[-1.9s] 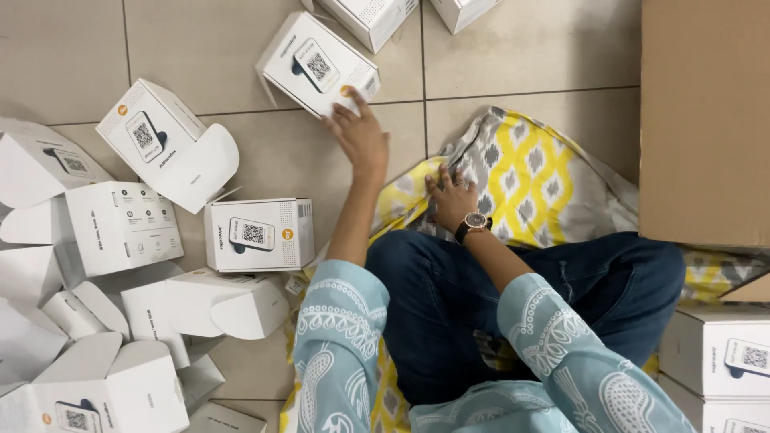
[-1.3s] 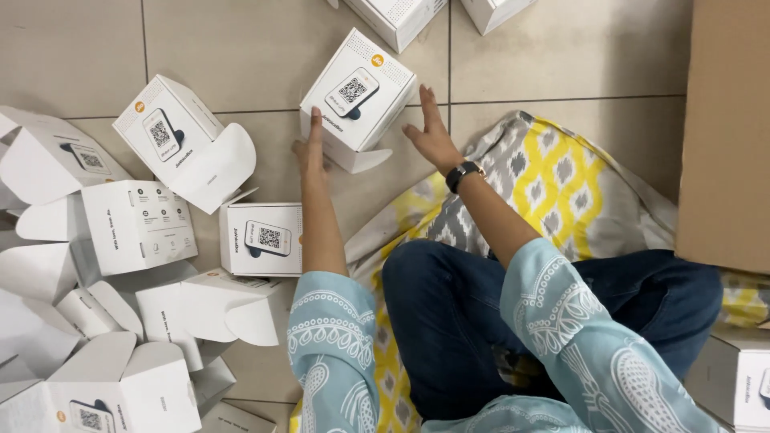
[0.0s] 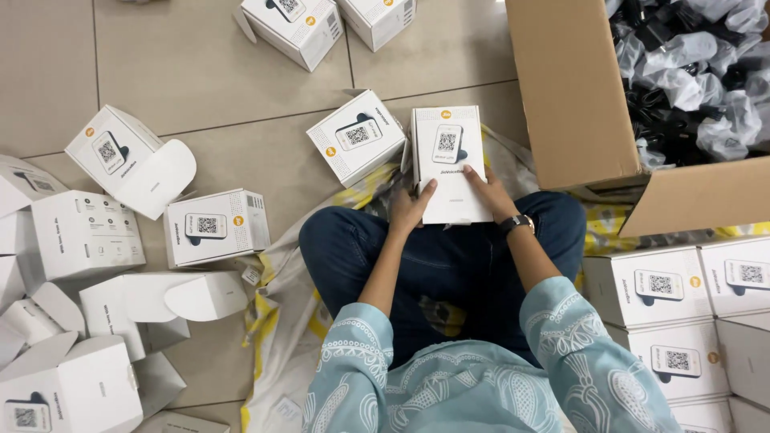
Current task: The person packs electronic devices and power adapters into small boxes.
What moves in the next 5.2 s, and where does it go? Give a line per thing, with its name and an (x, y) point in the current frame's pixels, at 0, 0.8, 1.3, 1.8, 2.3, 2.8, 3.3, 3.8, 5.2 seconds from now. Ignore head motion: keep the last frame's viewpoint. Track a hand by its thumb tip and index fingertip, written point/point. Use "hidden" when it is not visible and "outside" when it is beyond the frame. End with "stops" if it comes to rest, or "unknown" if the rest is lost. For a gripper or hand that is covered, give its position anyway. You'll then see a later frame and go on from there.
white product box with QR code picture: (449, 162) (471, 149) (474, 139) (456, 142) stops
white product box with QR code picture: (357, 136) (357, 136) (357, 136) (357, 136) (347, 124) stops
left hand: (440, 186)/(427, 180) (438, 134)/(429, 117) (444, 148)/(434, 123) (420, 128)/(415, 98) (399, 140)/(395, 113) (463, 155)/(450, 119) (452, 152)/(452, 137) (464, 167)/(468, 161) (453, 172)/(448, 175)
right hand: (466, 169)/(473, 170) (497, 179)/(489, 170) (459, 170)/(465, 143) (456, 178)/(462, 151) (442, 190)/(465, 147) (442, 200)/(464, 156) (450, 199)/(456, 183) stops

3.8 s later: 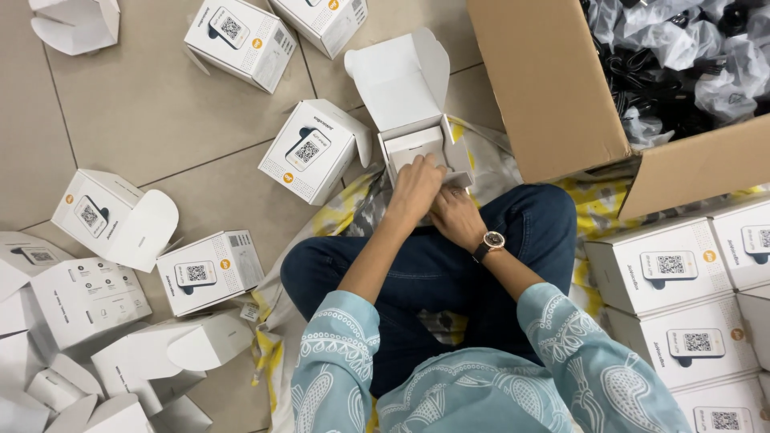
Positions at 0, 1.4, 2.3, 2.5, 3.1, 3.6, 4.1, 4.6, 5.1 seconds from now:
black power adapter in plastic wrap with cable: hidden hidden hidden hidden hidden hidden (642, 37) (566, 76) (423, 186)
left hand: (432, 179)/(436, 172) (426, 181)/(423, 184) (420, 185)/(421, 178) (431, 180)/(434, 163) (621, 105)/(637, 81) (623, 50)/(667, 2) (626, 48)/(651, 6) (565, 89)/(556, 70) (424, 187)/(421, 179)
right hand: (429, 214)/(432, 198) (428, 212)/(429, 202) (429, 217)/(430, 195) (438, 204)/(436, 188) (625, 94)/(622, 109) (619, 91)/(616, 105) (619, 96)/(620, 106) (623, 89)/(626, 102) (470, 172)/(472, 149)

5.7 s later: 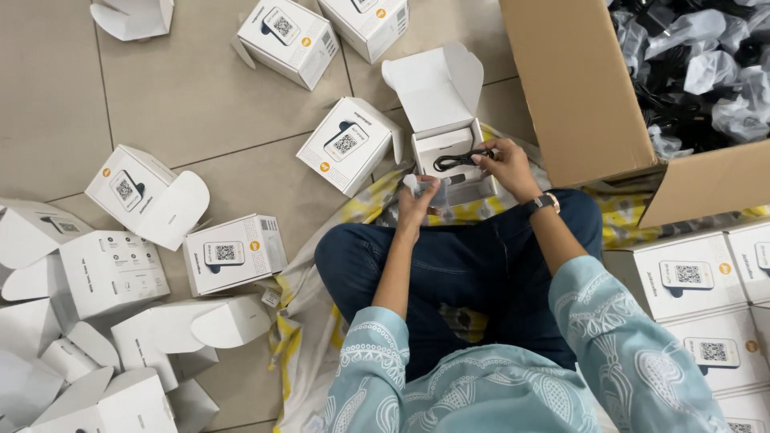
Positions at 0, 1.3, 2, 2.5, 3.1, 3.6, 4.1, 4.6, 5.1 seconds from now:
black power adapter in plastic wrap with cable: (438, 180) (449, 167) (441, 177) (440, 177) (444, 178) (443, 179) (452, 167) (452, 158) (454, 153)
left hand: (435, 182)/(434, 182) (458, 203)/(429, 162) (444, 199)/(417, 159) (443, 202)/(427, 167) (441, 205)/(427, 160) (445, 200)/(423, 168) (441, 175)/(439, 161) (442, 167)/(432, 142) (446, 162)/(432, 142)
right hand: (476, 156)/(478, 147) (459, 178)/(458, 171) (443, 199)/(453, 187) (452, 198)/(455, 187) (446, 204)/(449, 180) (466, 184)/(475, 156) (461, 193)/(466, 167) (462, 194)/(465, 170) (461, 193)/(469, 162)

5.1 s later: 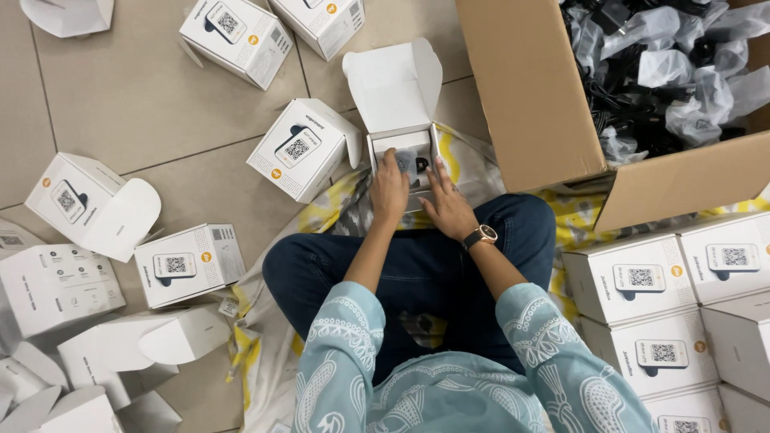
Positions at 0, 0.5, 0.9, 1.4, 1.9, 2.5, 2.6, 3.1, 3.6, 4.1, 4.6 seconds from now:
white product box with QR code picture: (402, 159) (401, 161) (404, 161) (404, 162) (402, 160) (403, 160) (402, 160) (406, 159) (409, 155) (414, 168) (412, 173)
left hand: (406, 171)/(391, 150) (409, 180)/(405, 182) (406, 162)/(397, 159) (404, 205)/(404, 156) (401, 196)/(401, 142) (400, 171)/(399, 139) (400, 170)/(398, 139) (389, 128)/(365, 107) (400, 189)/(376, 159) (395, 200)/(391, 189) (393, 194)/(376, 167)
right hand: (422, 202)/(430, 170) (417, 200)/(453, 161) (420, 201)/(446, 164) (424, 199)/(441, 161) (423, 199)/(438, 163) (421, 200)/(439, 163) (421, 200)/(440, 162) (423, 198)/(442, 161) (424, 197)/(454, 161) (446, 181)/(448, 177) (448, 198)/(446, 188)

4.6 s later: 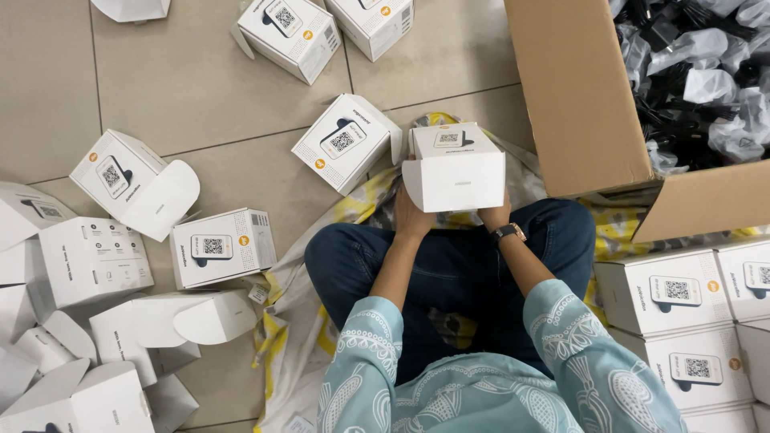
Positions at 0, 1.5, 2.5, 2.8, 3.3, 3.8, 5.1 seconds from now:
white product box with QR code picture: (455, 167) (443, 168) (446, 161) (449, 159) (446, 162) (473, 150) outside
left hand: (435, 187)/(421, 159) (446, 215)/(410, 177) (441, 210)/(420, 189) (436, 204)/(413, 203) (432, 186)/(421, 181) (433, 189)/(434, 184) outside/(752, 230)
right hand: (481, 198)/(479, 188) (459, 189)/(472, 196) (453, 208)/(471, 192) (456, 205)/(470, 197) (469, 184)/(469, 194) (491, 196)/(496, 183) outside

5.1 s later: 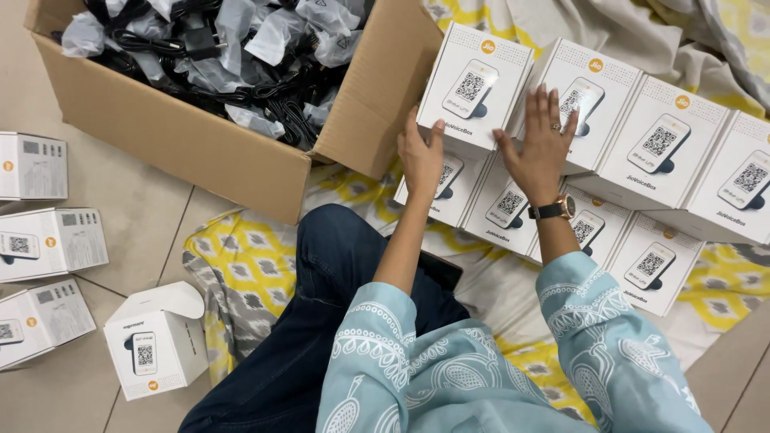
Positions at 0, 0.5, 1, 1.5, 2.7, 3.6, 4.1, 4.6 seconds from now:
white product box with QR code picture: (474, 89) (495, 72) (482, 82) hidden hidden hidden hidden hidden
white product box with QR code picture: (154, 343) (154, 343) (154, 343) (161, 342) (244, 279) (255, 278) (248, 274) (204, 294)
left hand: (442, 123)/(413, 109) (465, 101)/(431, 86) (382, 187)/(376, 179) (174, 361)/(142, 375) (259, 343)/(252, 334) (233, 324)/(206, 332) (288, 339)/(224, 318) (209, 357)/(202, 346)
right hand: (499, 131)/(533, 92) (497, 137)/(528, 95) (506, 123)/(522, 101) (226, 307)/(220, 295) (158, 264)/(141, 237) (248, 291)/(267, 254) (238, 279)/(273, 258) (272, 331)/(277, 323)

